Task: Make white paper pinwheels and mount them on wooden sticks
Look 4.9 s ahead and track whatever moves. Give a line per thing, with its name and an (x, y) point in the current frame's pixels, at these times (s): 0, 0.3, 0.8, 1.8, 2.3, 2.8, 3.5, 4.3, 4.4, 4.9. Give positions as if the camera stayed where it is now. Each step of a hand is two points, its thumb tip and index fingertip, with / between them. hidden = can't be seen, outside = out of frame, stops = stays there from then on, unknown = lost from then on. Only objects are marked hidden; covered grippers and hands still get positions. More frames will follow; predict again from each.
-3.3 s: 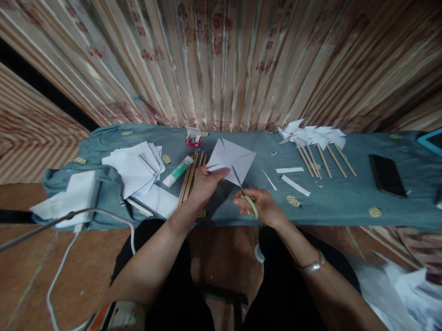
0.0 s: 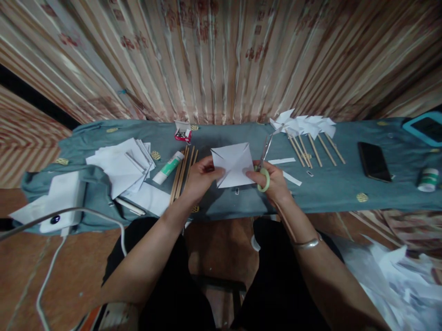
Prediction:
white paper square with diagonal cuts: (232, 165) (232, 165) (220, 153) (220, 154) (230, 161) (229, 160) (233, 166) stops
green-handled scissors: (262, 167) (260, 168) (254, 191) (252, 196) (253, 193) (250, 195) stops
left hand: (228, 172)/(225, 161) (232, 169)/(228, 170) (217, 158)/(215, 161) (219, 159)/(215, 164) (225, 167)/(223, 168) (226, 166)/(224, 166) (227, 170)/(225, 173) stops
right hand: (245, 172)/(248, 167) (241, 172)/(246, 169) (243, 199)/(244, 201) (243, 209)/(246, 210) (244, 206)/(246, 208) (241, 206)/(241, 207) (239, 206)/(241, 204) stops

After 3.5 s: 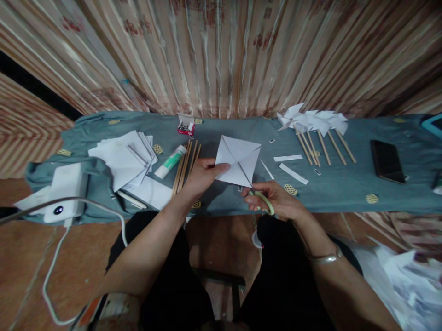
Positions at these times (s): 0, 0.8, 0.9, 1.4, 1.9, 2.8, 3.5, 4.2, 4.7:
white paper square with diagonal cuts: (237, 161) (234, 159) (234, 159) (234, 160) (234, 160) (234, 160) (224, 151) (242, 168) (238, 169)
green-handled scissors: (254, 191) (253, 190) (253, 190) (253, 190) (252, 190) (252, 190) (261, 191) (273, 161) (264, 159)
left hand: (231, 166)/(228, 169) (229, 165)/(226, 167) (229, 165)/(226, 167) (229, 165)/(227, 167) (229, 166)/(226, 168) (229, 166)/(227, 168) (222, 157)/(220, 157) (238, 174)/(235, 171) (232, 170)/(230, 164)
right hand: (243, 203)/(244, 201) (243, 202)/(246, 201) (243, 202)/(246, 201) (242, 203)/(247, 201) (241, 202)/(247, 201) (241, 201)/(247, 202) (253, 205)/(257, 204) (254, 164)/(258, 161) (247, 162)/(251, 161)

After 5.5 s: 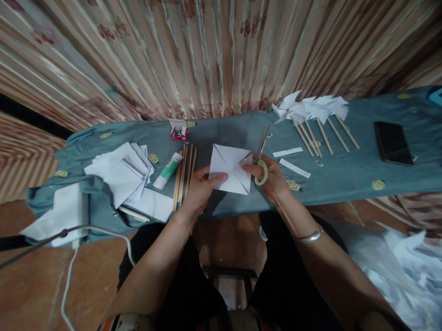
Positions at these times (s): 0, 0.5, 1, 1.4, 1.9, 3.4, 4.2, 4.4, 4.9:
white paper square with diagonal cuts: (231, 169) (229, 170) (234, 178) (230, 165) (227, 165) (230, 168) (213, 163) (214, 163) (224, 171)
green-handled scissors: (258, 161) (269, 157) (259, 163) (261, 160) (254, 165) (260, 160) (254, 195) stops
left hand: (231, 177)/(226, 170) (225, 175)/(221, 167) (229, 181)/(222, 163) (232, 176)/(229, 168) (228, 173)/(224, 170) (227, 171)/(229, 167) (215, 170)/(212, 163) (217, 170)/(213, 163) (226, 178)/(222, 171)
right hand: (239, 166)/(245, 163) (246, 161)/(253, 156) (243, 175)/(245, 165) (238, 167)/(248, 158) (235, 173)/(239, 165) (239, 167)/(245, 160) (252, 207)/(243, 208) (254, 207)/(244, 207) (248, 209)/(243, 207)

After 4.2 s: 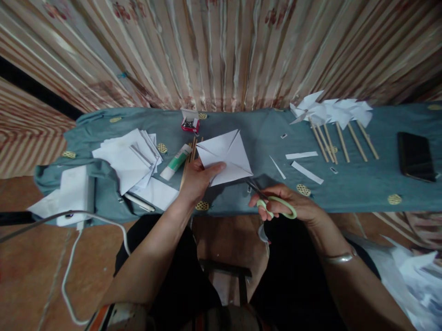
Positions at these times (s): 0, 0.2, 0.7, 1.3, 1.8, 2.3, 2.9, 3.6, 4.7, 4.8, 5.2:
white paper square with diagonal cuts: (225, 158) (226, 158) (235, 168) (236, 170) (236, 171) (235, 171) (229, 161) (239, 168) (236, 169) stops
green-handled scissors: (265, 196) (266, 197) (266, 196) (264, 198) (264, 199) (264, 199) (283, 180) (283, 162) (287, 164) stops
green and white glue stick: (177, 161) (177, 161) (177, 161) (177, 161) (177, 161) (177, 161) (177, 161) (177, 161) (183, 156) (208, 160) (247, 165)
white glue stick cap: (167, 173) (167, 173) (167, 173) (167, 173) (167, 173) (167, 173) (167, 173) (167, 173) hidden hidden (226, 174)
left hand: (227, 165)/(223, 158) (229, 166)/(224, 158) (238, 175)/(233, 168) (238, 177)/(233, 169) (238, 178)/(232, 169) (237, 177)/(232, 169) (232, 167)/(228, 161) (232, 176)/(228, 155) (185, 167)/(185, 159) (206, 175)/(206, 167) (230, 181)/(229, 172)
right hand: (264, 209)/(251, 208) (266, 208)/(252, 207) (258, 210)/(252, 207) (259, 212)/(253, 209) (259, 214)/(255, 212) (259, 214)/(257, 212) (269, 192)/(273, 186) (284, 172)/(293, 162) (238, 167)/(235, 164) (227, 175)/(225, 167) (246, 160)/(243, 162)

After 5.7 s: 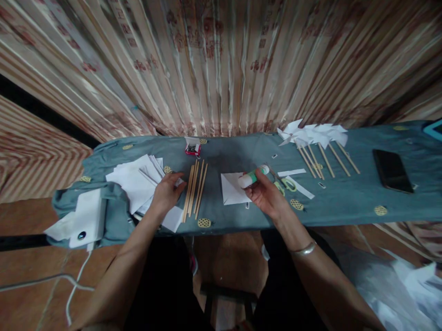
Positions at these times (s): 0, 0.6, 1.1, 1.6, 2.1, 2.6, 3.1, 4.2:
green and white glue stick: (253, 177) (265, 170) (250, 178) (247, 177) (245, 177) (242, 177) (241, 180) (246, 180)
white glue stick cap: (204, 186) (183, 179) stops
left hand: (184, 182)/(185, 175) (221, 196)/(225, 183) (241, 214)/(242, 195) stops
right hand: (254, 168)/(251, 174) (254, 175)/(257, 174) (241, 186)/(245, 181) (238, 187)/(244, 183) (237, 186)/(243, 183) (234, 187)/(240, 182) (233, 190)/(240, 187) (239, 190)/(243, 182)

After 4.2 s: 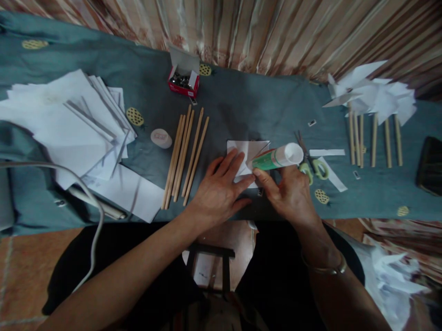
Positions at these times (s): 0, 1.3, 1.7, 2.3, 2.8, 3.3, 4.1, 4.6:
green and white glue stick: (276, 158) (269, 154) (270, 157) (320, 147) (312, 148) (296, 156) (282, 159) (281, 160)
white glue stick cap: (161, 138) (161, 138) (161, 138) (161, 138) (191, 147) (230, 159) (244, 163) (250, 161)
left hand: (246, 200)/(254, 177) (246, 199)/(253, 177) (246, 201)/(252, 178) (248, 200)/(256, 169) (167, 143)/(171, 129) (235, 171)/(228, 149) (245, 176)/(238, 153) (253, 173)/(250, 155)
right hand: (256, 171)/(260, 157) (249, 167)/(254, 160) (251, 171)/(256, 163) (314, 145)/(314, 151) (314, 148)/(308, 148) (294, 159)/(294, 157) (281, 162)/(278, 161) (280, 159)/(271, 162)

